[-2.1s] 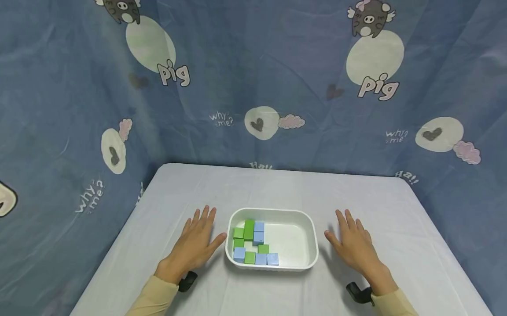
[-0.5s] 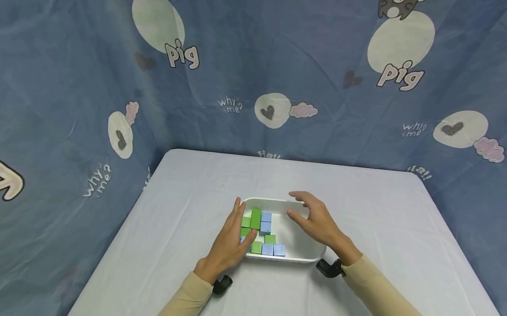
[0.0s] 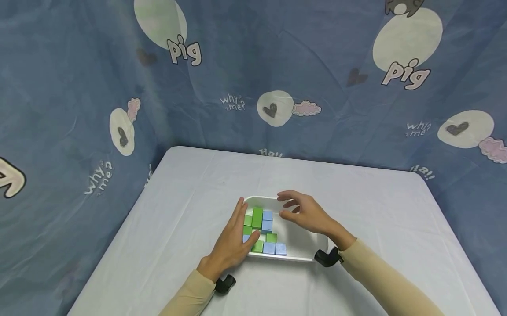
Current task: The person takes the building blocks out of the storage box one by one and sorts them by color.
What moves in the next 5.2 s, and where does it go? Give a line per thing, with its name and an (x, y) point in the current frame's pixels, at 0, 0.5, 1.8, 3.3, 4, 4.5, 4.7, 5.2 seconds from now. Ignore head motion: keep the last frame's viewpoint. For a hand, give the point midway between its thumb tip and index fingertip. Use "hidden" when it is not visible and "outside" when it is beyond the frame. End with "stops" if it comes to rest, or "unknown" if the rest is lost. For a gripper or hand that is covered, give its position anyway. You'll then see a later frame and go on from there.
light blue cube block: (268, 215) (268, 215) (268, 216) (326, 189) (336, 198) (330, 205) stops
right hand: (270, 204) (263, 206) (261, 217) (313, 189) (324, 198) (318, 204) stops

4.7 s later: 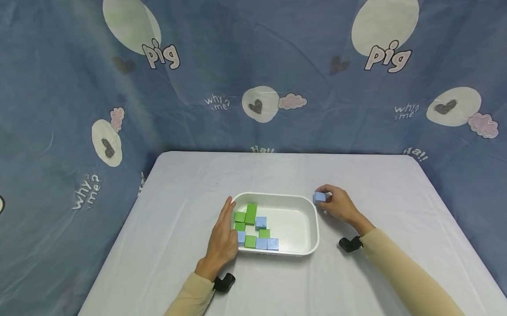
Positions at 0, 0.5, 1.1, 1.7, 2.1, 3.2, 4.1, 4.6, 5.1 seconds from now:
light blue cube block: (261, 223) (261, 223) (261, 223) (261, 223) (261, 223) (261, 223) (261, 222) (262, 216) (265, 205)
right hand: (310, 198) (310, 198) (312, 185) (299, 180) (286, 178) (252, 206) (250, 222) (252, 217) (254, 206)

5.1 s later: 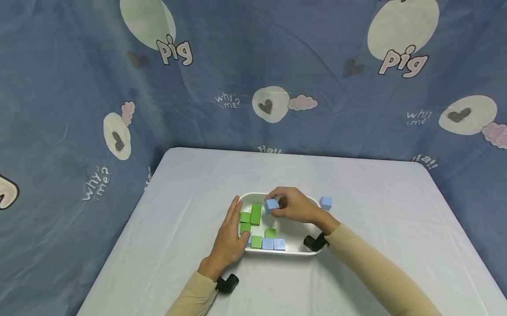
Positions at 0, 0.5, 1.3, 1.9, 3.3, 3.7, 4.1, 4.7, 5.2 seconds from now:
light blue cube block: (272, 205) (292, 192) (336, 186) (348, 196) (343, 204) stops
right hand: (261, 207) (281, 193) (322, 186) (335, 195) (332, 204) (333, 199) (328, 184) (298, 181) (273, 194)

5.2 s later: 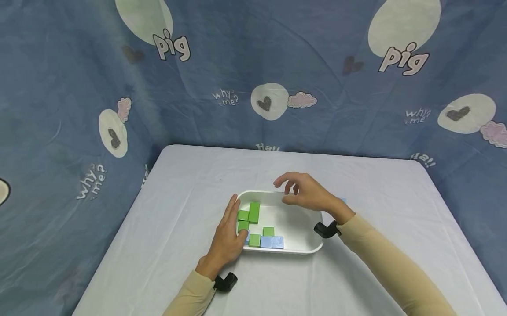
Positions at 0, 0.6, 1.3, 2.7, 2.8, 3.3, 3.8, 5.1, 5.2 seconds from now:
green square block: (269, 232) (269, 232) (269, 232) (284, 205) (290, 202) (315, 201) (332, 213) (326, 224) (325, 226)
right hand: (271, 192) (259, 209) (260, 226) (275, 207) (280, 204) (305, 203) (321, 215) (315, 220) (318, 216)

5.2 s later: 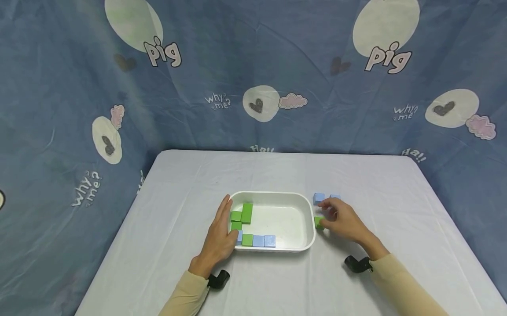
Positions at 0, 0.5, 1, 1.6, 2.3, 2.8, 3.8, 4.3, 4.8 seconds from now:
light blue cube block: (269, 241) (269, 241) (269, 241) (269, 241) (269, 241) (269, 241) (275, 241) (273, 241) (279, 214)
right hand: (312, 214) (307, 196) (286, 195) (264, 202) (259, 223) (263, 237) (273, 239) (270, 243) (274, 216)

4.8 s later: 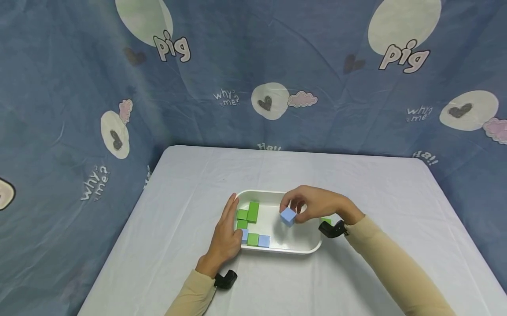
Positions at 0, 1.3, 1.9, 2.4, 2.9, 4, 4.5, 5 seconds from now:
light blue cube block: (288, 216) (356, 188) (363, 198) (361, 205) (361, 205) stops
right hand: (281, 217) (346, 189) (354, 197) (353, 204) (354, 200) (320, 180) (296, 178) (274, 194)

